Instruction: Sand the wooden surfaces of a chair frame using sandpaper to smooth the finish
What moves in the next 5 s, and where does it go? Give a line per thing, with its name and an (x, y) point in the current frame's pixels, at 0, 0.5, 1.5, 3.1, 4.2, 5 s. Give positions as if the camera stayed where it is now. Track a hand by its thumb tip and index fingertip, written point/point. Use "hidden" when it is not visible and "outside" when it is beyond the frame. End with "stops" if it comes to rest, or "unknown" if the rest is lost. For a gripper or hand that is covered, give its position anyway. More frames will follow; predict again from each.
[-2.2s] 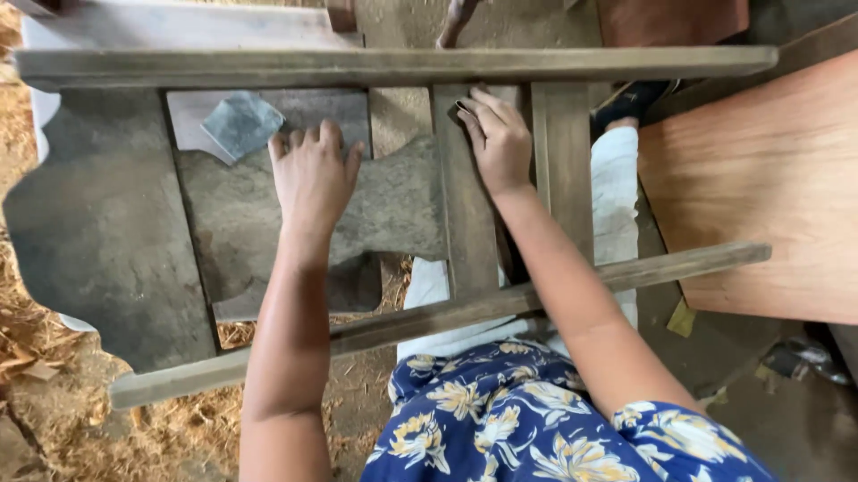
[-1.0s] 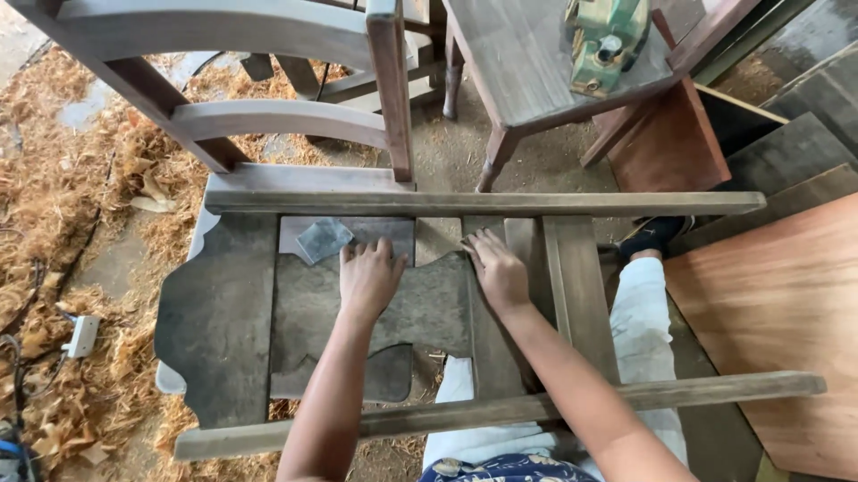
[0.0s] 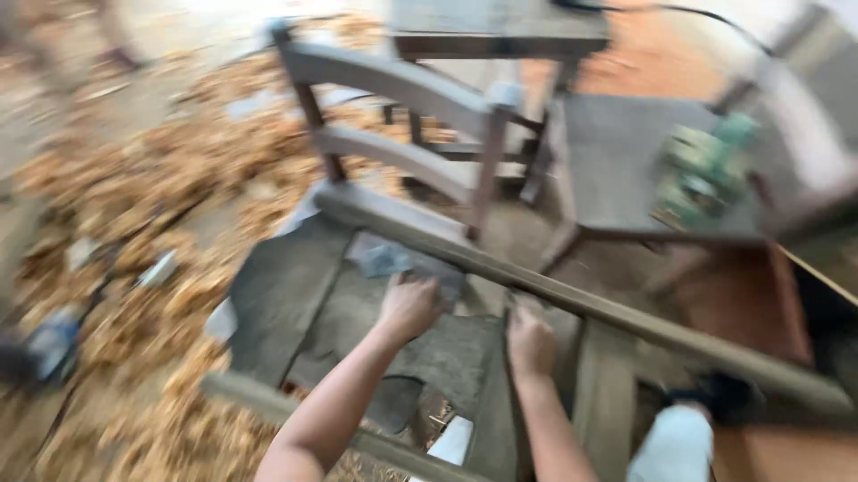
small folded reddish-brown sandpaper with pale backing: (517, 301) (506, 304) (505, 341) hidden (514, 376) (535, 320)
right hand: (511, 315)/(512, 318) (487, 333)/(517, 301) (476, 369)/(519, 335) unknown

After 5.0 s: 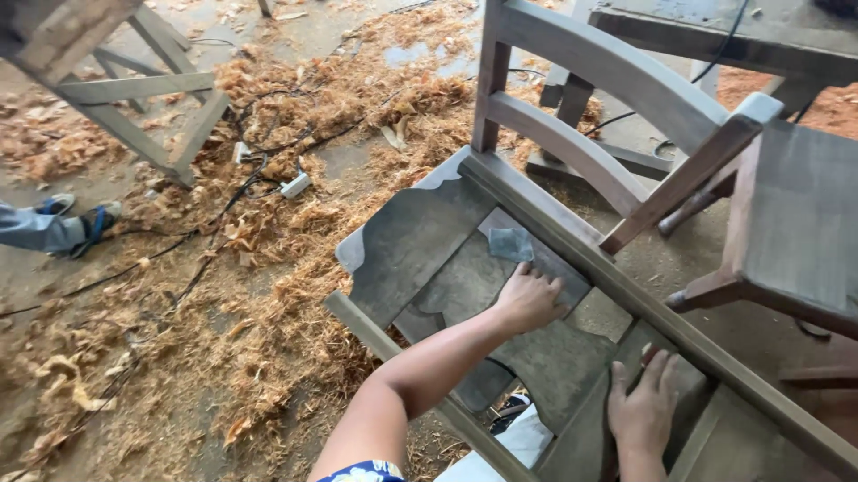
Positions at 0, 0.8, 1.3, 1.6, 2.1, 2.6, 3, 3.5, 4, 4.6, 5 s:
small folded reddish-brown sandpaper with pale backing: (653, 356) (618, 398) (622, 402) (647, 353) (645, 349) (634, 351) (612, 401) (605, 440) (616, 436) (603, 398) (618, 339)
right hand: (615, 369)/(663, 357) (580, 407)/(625, 389) (583, 413)/(628, 392) (607, 367)/(652, 350) (608, 367)/(651, 351) (595, 369)/(643, 350) (559, 414)/(608, 389) (558, 448)/(602, 420) (574, 442)/(614, 421) (566, 406)/(600, 383) (599, 340)/(628, 324)

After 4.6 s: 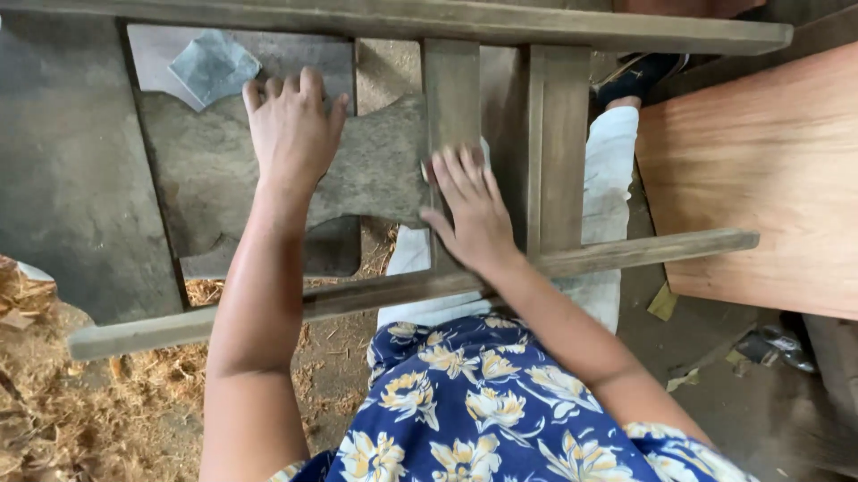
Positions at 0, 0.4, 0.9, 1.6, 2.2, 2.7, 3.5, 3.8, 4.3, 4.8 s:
small folded reddish-brown sandpaper with pale backing: (445, 167) (420, 87) (428, 107) (452, 186) (443, 186) (460, 177) (475, 78) (484, 153) (487, 177) (482, 147)
right hand: (420, 206)/(434, 154) (404, 105)/(417, 61) (432, 113)/(423, 99) (451, 192)/(444, 172) (440, 195)/(436, 170) (463, 191)/(454, 165) (480, 116)/(465, 76) (485, 174)/(472, 139) (472, 194)/(477, 163) (449, 170)/(466, 127)

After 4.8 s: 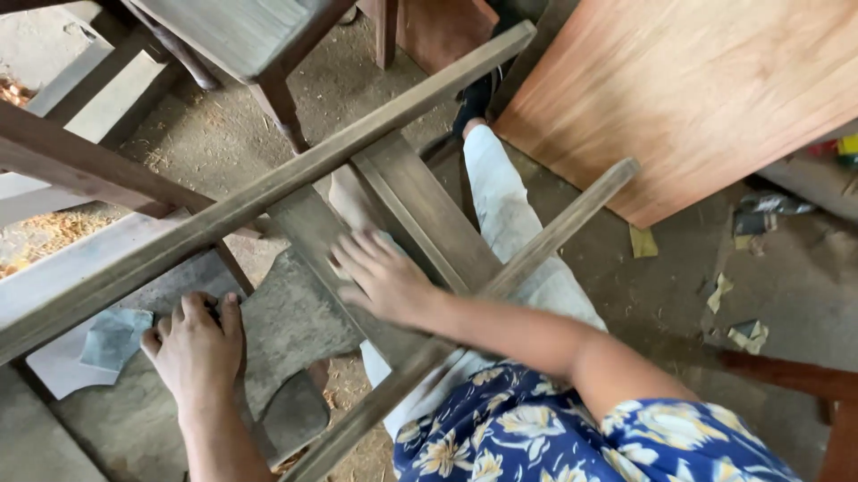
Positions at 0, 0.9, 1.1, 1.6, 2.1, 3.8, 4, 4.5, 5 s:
small folded reddish-brown sandpaper with pale backing: (349, 254) (291, 211) (355, 289) (334, 281) (317, 249) hidden (336, 250) (351, 273) (301, 206)
left hand: (231, 299)/(208, 308) (232, 300)/(211, 311) (233, 299)/(212, 308) (234, 299)/(207, 309) (236, 303)/(208, 311) (199, 382)/(194, 412) (244, 293)/(221, 308) stops
right hand: (332, 290)/(328, 248) (282, 255)/(281, 209) (340, 330)/(334, 276) (333, 328)/(316, 275) (306, 294)/(302, 240) (283, 397)/(256, 339) (318, 299)/(318, 241) (351, 314)/(342, 264) (300, 231)/(290, 196)

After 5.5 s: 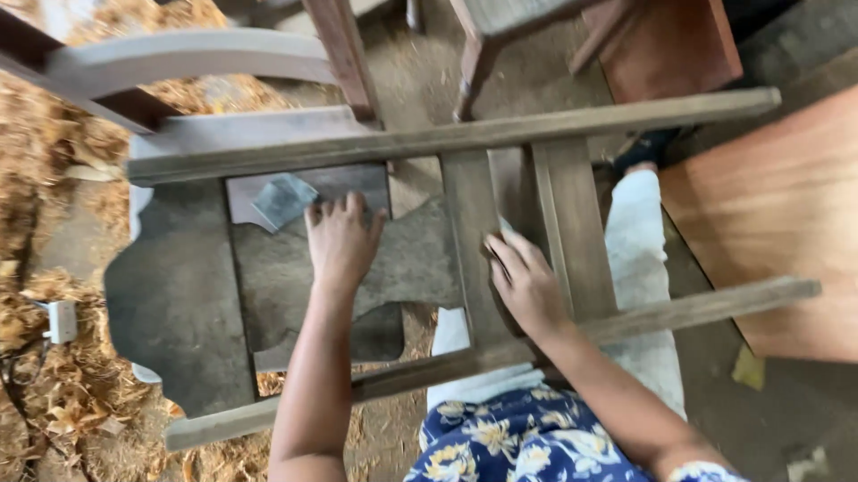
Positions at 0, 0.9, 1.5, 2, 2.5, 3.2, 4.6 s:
small folded reddish-brown sandpaper with pale backing: (495, 245) (451, 178) (470, 235) (486, 213) (481, 186) (496, 251) (454, 194)
right hand: (489, 261)/(483, 234) (447, 200)/(449, 172) (475, 248)/(466, 224) (487, 233)/(484, 202) (477, 209)/(478, 182) (491, 264)/(491, 235) (461, 215)/(452, 185)

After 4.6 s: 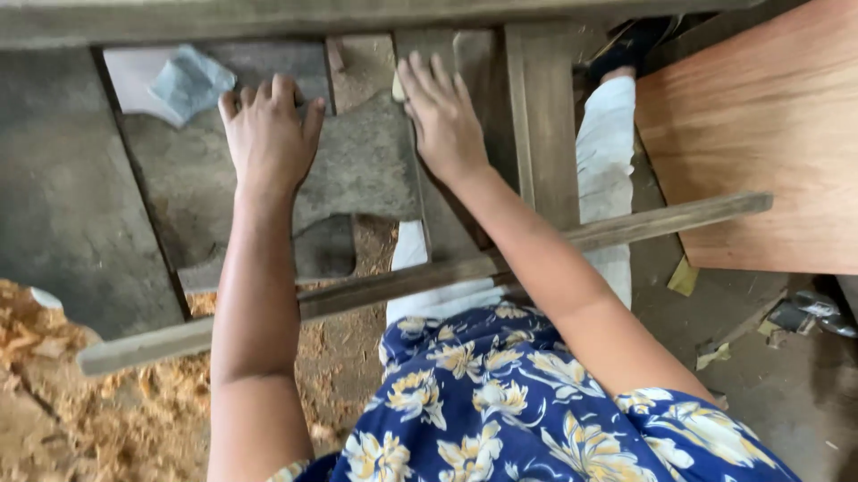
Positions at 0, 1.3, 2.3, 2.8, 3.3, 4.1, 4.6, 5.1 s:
small folded reddish-brown sandpaper with pale backing: (406, 83) (430, 187) (422, 132) (428, 117) (434, 65) (436, 160) (456, 205) (460, 195)
right hand: (415, 110)/(403, 70) (435, 202)/(422, 166) (428, 148)/(420, 115) (429, 131)/(421, 100) (433, 94)/(433, 56) (440, 170)/(431, 137) (453, 217)/(448, 182) (462, 207)/(455, 173)

